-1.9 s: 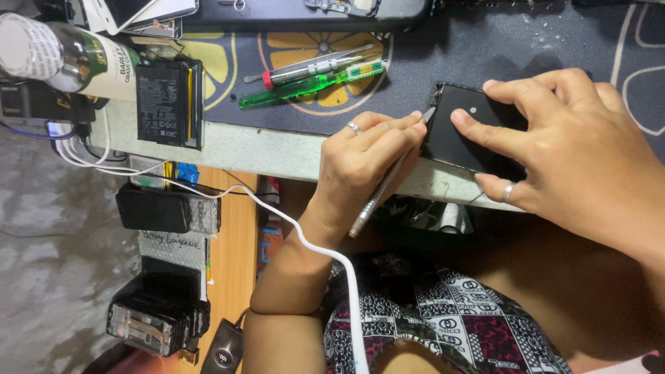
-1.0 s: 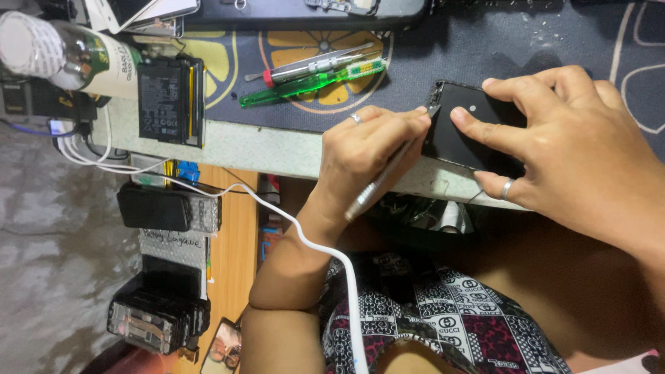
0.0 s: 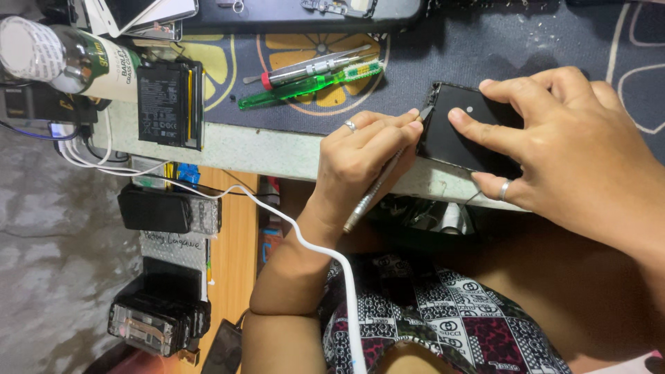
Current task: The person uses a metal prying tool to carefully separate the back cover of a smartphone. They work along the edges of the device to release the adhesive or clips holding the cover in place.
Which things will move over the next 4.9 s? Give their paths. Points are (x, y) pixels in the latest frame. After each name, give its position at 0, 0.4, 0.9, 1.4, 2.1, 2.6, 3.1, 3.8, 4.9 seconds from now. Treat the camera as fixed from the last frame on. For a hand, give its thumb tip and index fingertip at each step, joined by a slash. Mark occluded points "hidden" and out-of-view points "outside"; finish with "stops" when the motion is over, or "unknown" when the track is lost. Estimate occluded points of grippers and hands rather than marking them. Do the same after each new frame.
silver metal blade tool: (388, 172) (388, 168) (392, 175) (387, 171) (400, 181) (406, 180) (376, 159) (382, 167) (390, 168)

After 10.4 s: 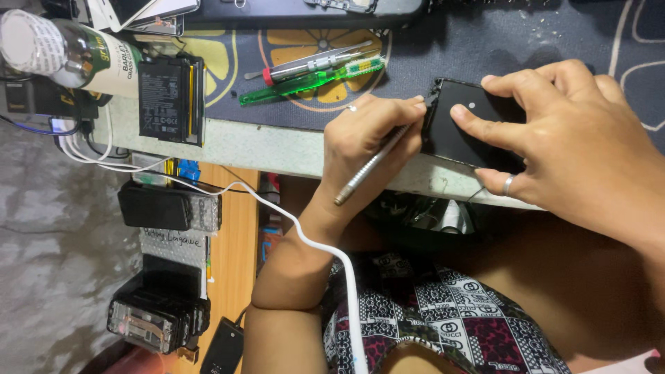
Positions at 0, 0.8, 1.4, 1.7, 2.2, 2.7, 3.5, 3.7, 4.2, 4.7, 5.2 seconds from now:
silver metal blade tool: (382, 154) (375, 136) (374, 142) (394, 158) (385, 154) (357, 136) (375, 201) (377, 186) (418, 193) (431, 186) (431, 190)
black smartphone frame: (500, 138) (498, 138) (498, 137) (497, 138) (496, 136) (500, 135) (520, 130) (518, 124) (510, 129) (515, 133) (515, 134)
left hand: (420, 119)/(416, 110) (417, 113)/(413, 98) (416, 108)/(409, 100) (420, 123)/(416, 114) (415, 116)/(409, 111) (406, 116)/(401, 107) (394, 165)/(394, 158) (382, 151)/(383, 137) (425, 160)/(426, 140) (425, 158)/(430, 131) (429, 156)/(432, 134)
right hand: (485, 178)/(461, 119) (483, 178)/(459, 118) (483, 176)/(457, 116) (482, 178)/(458, 118) (481, 176)/(457, 116) (485, 176)/(461, 117) (503, 172)/(484, 119) (483, 152)/(476, 119) (456, 135)/(449, 89) stops

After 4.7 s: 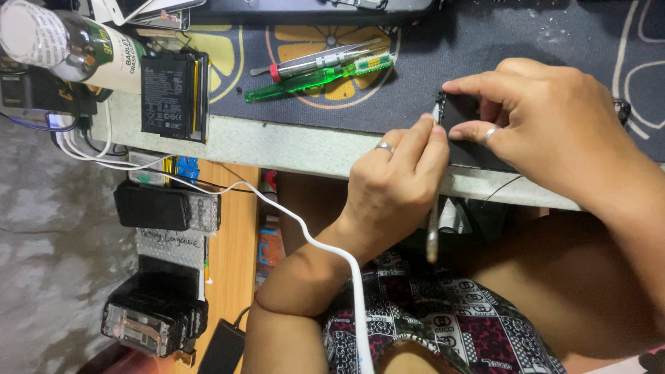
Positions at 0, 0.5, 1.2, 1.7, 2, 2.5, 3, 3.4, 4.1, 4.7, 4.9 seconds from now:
silver metal blade tool: (434, 185) (434, 189) (433, 184) (433, 187) (428, 185) (427, 187) (416, 180) (409, 199) (417, 194) stops
black smartphone frame: (517, 134) (517, 135) (519, 136) (521, 136) (516, 136) (519, 132) (520, 138) (546, 134) (546, 125) (540, 136) (539, 136)
left hand: (429, 157)/(434, 131) (432, 156)/(436, 134) (434, 156)/(437, 133) (435, 159)/(439, 132) (431, 155)/(435, 130) (431, 154)/(435, 126) (427, 144)/(431, 120) (435, 158)/(443, 140) (434, 170)/(441, 145) (441, 161)/(434, 155) (439, 163)/(435, 155)
right hand: (463, 135)/(455, 92) (458, 135)/(454, 90) (459, 134)/(453, 89) (460, 135)/(458, 91) (458, 139)/(456, 91) (458, 132)/(456, 85) (462, 137)/(459, 92) (465, 115)/(467, 90) (484, 116)/(478, 102) (467, 102)/(477, 88) (473, 102)/(479, 85)

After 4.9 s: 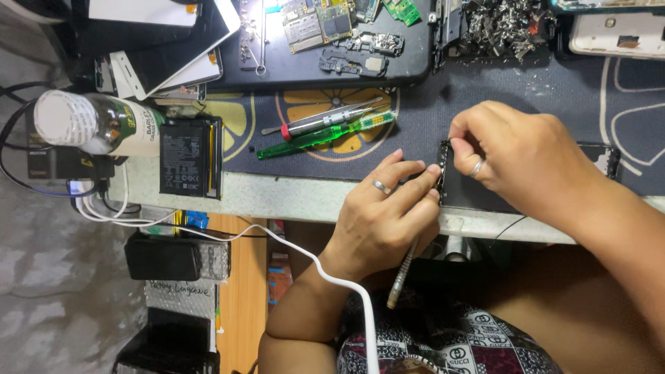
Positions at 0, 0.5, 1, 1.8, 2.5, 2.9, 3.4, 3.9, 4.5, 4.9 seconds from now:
silver metal blade tool: (416, 239) (415, 235) (414, 235) (407, 230) (391, 220) (392, 219) (403, 217) (430, 209) (417, 202) (420, 205)
black smartphone frame: (522, 179) (521, 178) (520, 180) (506, 182) (502, 181) (502, 181) (504, 167) (509, 167) (510, 170) (509, 172)
left hand: (435, 206)/(431, 199) (432, 209)/(431, 193) (430, 206)/(431, 192) (425, 203)/(424, 195) (413, 198)/(411, 193) (414, 195)/(413, 190) (420, 187)/(421, 178) (435, 176)/(434, 154) (429, 178)/(431, 158) (431, 183)/(433, 159)
right hand: (459, 150)/(464, 136) (457, 143)/(458, 136) (443, 149)/(449, 138) (519, 139)/(515, 147) (425, 271)/(426, 270) (423, 263)/(423, 263) (460, 209)/(446, 140) (463, 210)/(446, 151) (466, 208)/(448, 154) (468, 211)/(447, 157)

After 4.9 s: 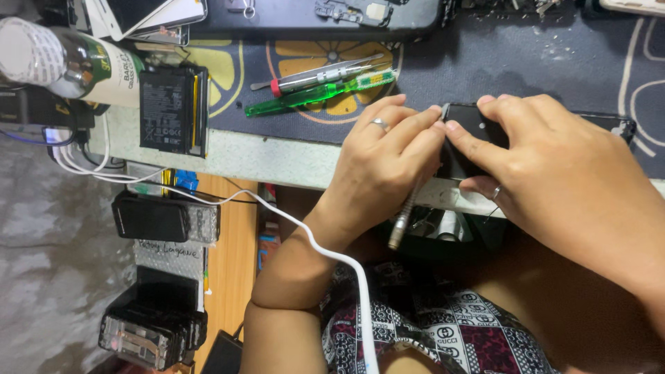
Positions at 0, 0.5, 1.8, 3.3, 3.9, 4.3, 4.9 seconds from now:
silver metal blade tool: (419, 180) (397, 184) (400, 172) (393, 180) stops
left hand: (433, 156)/(438, 128) (432, 152)/(431, 148) (428, 144)/(428, 134) (430, 153)/(427, 146) (431, 150)/(426, 150) (430, 152)/(429, 145) (432, 149)/(434, 139)

